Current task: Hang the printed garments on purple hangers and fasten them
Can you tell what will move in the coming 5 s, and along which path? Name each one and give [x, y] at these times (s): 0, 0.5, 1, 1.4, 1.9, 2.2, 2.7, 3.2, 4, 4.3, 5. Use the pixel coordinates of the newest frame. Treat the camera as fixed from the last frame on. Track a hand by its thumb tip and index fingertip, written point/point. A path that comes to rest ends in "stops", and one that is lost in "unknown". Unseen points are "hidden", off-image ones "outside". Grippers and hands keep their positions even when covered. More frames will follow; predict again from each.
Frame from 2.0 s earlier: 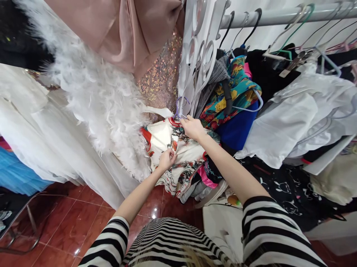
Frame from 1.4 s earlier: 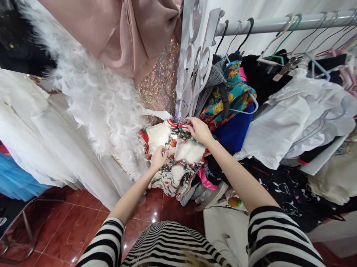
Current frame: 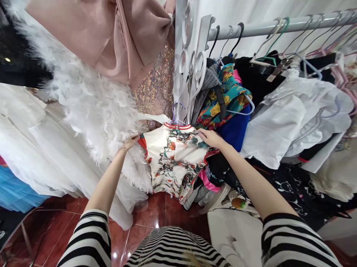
cream floral dress with red trim on a purple hanger: [175, 157] [173, 157] [177, 157] [176, 157] [176, 154] [176, 153] [176, 152] [171, 159] [155, 169] [151, 174] [137, 205]
right hand: [196, 134]/[194, 135] [196, 135]/[197, 138] [208, 137]/[204, 139] [205, 134]/[204, 140] [203, 130]/[203, 135] [205, 127]/[204, 131] [202, 122]/[200, 124] [199, 136]/[196, 137] [177, 138]/[175, 140] [176, 141]/[171, 143] [154, 147]/[157, 153]

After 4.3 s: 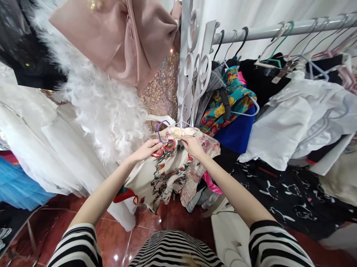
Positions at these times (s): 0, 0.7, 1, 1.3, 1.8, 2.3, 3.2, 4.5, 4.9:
cream floral dress with red trim on a purple hanger: [156, 173] [143, 202] [147, 209] [159, 212] [201, 208] [196, 183] [191, 158] stops
left hand: [166, 143]/[159, 151] [158, 151]/[154, 161] [157, 152]/[150, 162] [169, 151]/[167, 159] [191, 145]/[186, 154] [190, 136]/[192, 138] [180, 118]/[184, 119] [185, 120]/[189, 100] [189, 116]/[192, 95]
right hand: [181, 141]/[175, 143] [160, 146]/[162, 152] [153, 147]/[151, 148] [167, 142]/[158, 151] [191, 167]/[186, 166] [200, 143]/[196, 146] [203, 122]/[195, 121] [200, 127]/[194, 124] [199, 124]/[192, 123]

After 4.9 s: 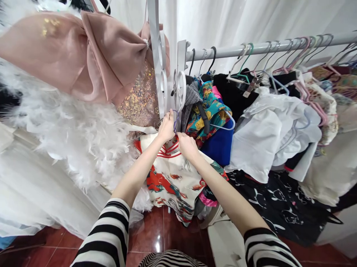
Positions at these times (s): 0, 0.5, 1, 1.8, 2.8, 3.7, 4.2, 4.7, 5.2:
cream floral dress with red trim on a purple hanger: [175, 177] [174, 175] [171, 176] [168, 178] [174, 180] [169, 179] [165, 179] [165, 180] [168, 177]
left hand: [172, 131]/[173, 109] [162, 134]/[168, 122] [144, 146]/[144, 146] [131, 157]/[131, 152] [132, 160]/[133, 155] [126, 159]/[127, 154] [122, 160]/[124, 155] [121, 164]/[124, 161] [137, 145]/[142, 143]
right hand: [181, 140]/[176, 138] [176, 138]/[168, 135] [176, 140]/[172, 139] [170, 146]/[174, 140] [177, 147]/[175, 141] [175, 144]/[175, 142] [194, 153]/[191, 154] unknown

